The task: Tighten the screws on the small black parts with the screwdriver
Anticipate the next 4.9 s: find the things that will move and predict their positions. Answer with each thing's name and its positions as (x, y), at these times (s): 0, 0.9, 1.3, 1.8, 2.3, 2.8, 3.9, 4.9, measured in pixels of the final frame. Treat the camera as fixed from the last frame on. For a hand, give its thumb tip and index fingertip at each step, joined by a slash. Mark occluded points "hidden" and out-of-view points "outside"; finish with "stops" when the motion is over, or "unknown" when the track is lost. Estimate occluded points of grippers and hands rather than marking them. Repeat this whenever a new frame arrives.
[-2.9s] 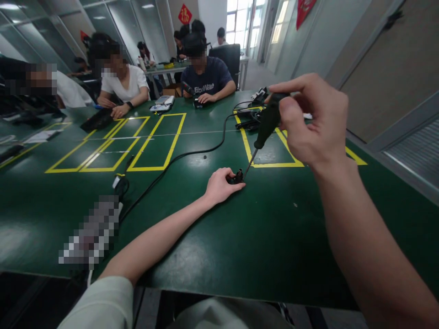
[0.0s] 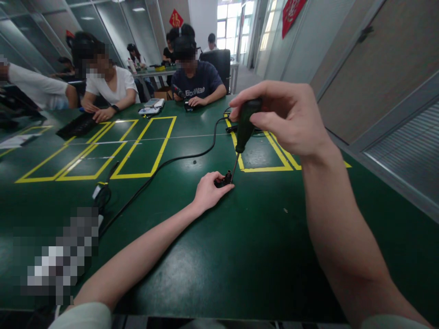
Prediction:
right hand: (237, 118)/(228, 111) (234, 113)/(227, 100) (233, 112)/(228, 93) (241, 106)/(229, 100) (238, 106)/(230, 108) (250, 90)/(240, 107) (248, 104)/(236, 85) (248, 99)/(240, 83)

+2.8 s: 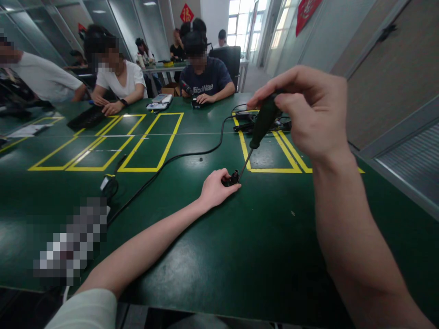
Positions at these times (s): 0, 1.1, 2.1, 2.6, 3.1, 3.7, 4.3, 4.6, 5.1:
right hand: (269, 85)/(256, 103) (265, 99)/(255, 78) (265, 94)/(260, 77) (263, 95)/(254, 79) (259, 96)/(240, 102) (264, 95)/(248, 100) (259, 100)/(262, 109) (258, 103)/(265, 104) (328, 25)/(273, 115)

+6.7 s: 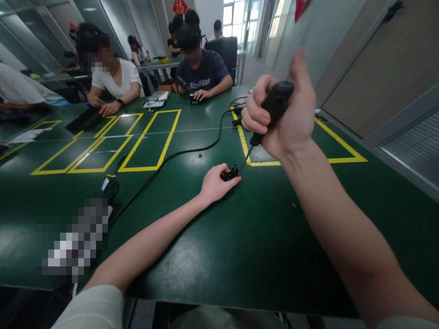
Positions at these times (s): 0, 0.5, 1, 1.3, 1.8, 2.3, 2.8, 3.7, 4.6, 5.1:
screwdriver with dark green handle: (260, 131) (288, 124) (266, 132) (262, 133) (260, 134) (259, 133) (251, 132) (250, 132) (253, 131) (250, 134)

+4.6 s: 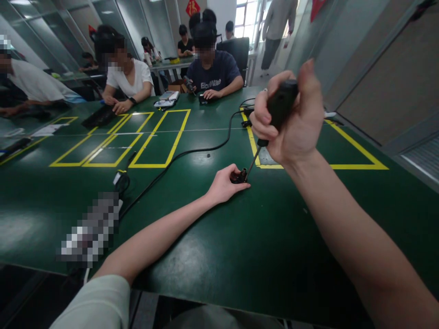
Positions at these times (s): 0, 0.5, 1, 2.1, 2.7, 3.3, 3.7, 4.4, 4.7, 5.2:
right hand: (327, 33)/(274, 102) (326, 35)/(271, 100) (346, 26)/(271, 104) (388, 9)/(288, 102) (359, 24)/(281, 104) (369, 14)/(287, 105) (279, 57)/(254, 83) (368, 6)/(286, 104) (312, 27)/(283, 109) (321, 32)/(276, 98)

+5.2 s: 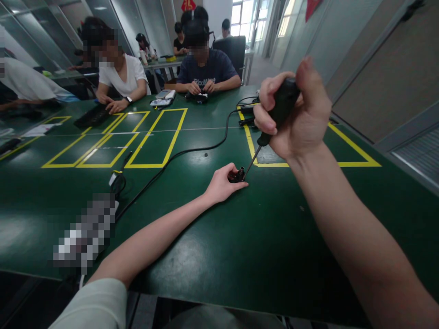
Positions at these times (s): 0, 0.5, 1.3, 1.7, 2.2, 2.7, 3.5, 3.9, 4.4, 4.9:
screwdriver with dark green handle: (268, 131) (267, 133) (267, 133) (264, 133) (289, 129) (288, 129) (271, 134) (262, 135) (261, 132) (260, 132)
left hand: (249, 186)/(236, 179) (249, 185)/(236, 179) (249, 184)/(237, 179) (249, 184)/(237, 179) (249, 183)/(236, 180) (245, 190)/(243, 170) (249, 186)/(242, 180) stops
right hand: (320, 28)/(274, 96) (328, 19)/(272, 89) (321, 39)/(280, 96) (314, 33)/(265, 105) outside/(297, 96) outside/(296, 96) (361, 23)/(269, 115) (335, 21)/(265, 107) (310, 36)/(264, 101) (317, 33)/(264, 102)

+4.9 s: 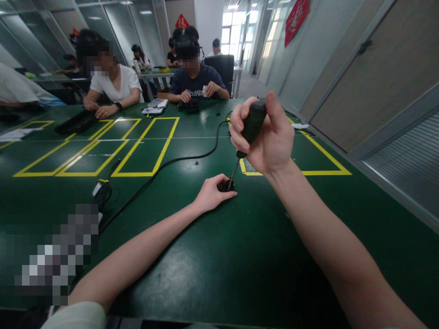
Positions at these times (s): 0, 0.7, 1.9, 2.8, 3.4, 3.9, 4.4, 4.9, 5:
left hand: (237, 194)/(232, 188) (238, 194)/(232, 189) (238, 194)/(232, 188) (237, 193)/(223, 188) stops
right hand: (286, 67)/(248, 119) (287, 65)/(242, 127) (300, 69)/(244, 133) (266, 79)/(236, 114) (289, 70)/(253, 116) (306, 51)/(255, 111) (285, 61)/(244, 108) (272, 69)/(240, 126) (278, 70)/(248, 128)

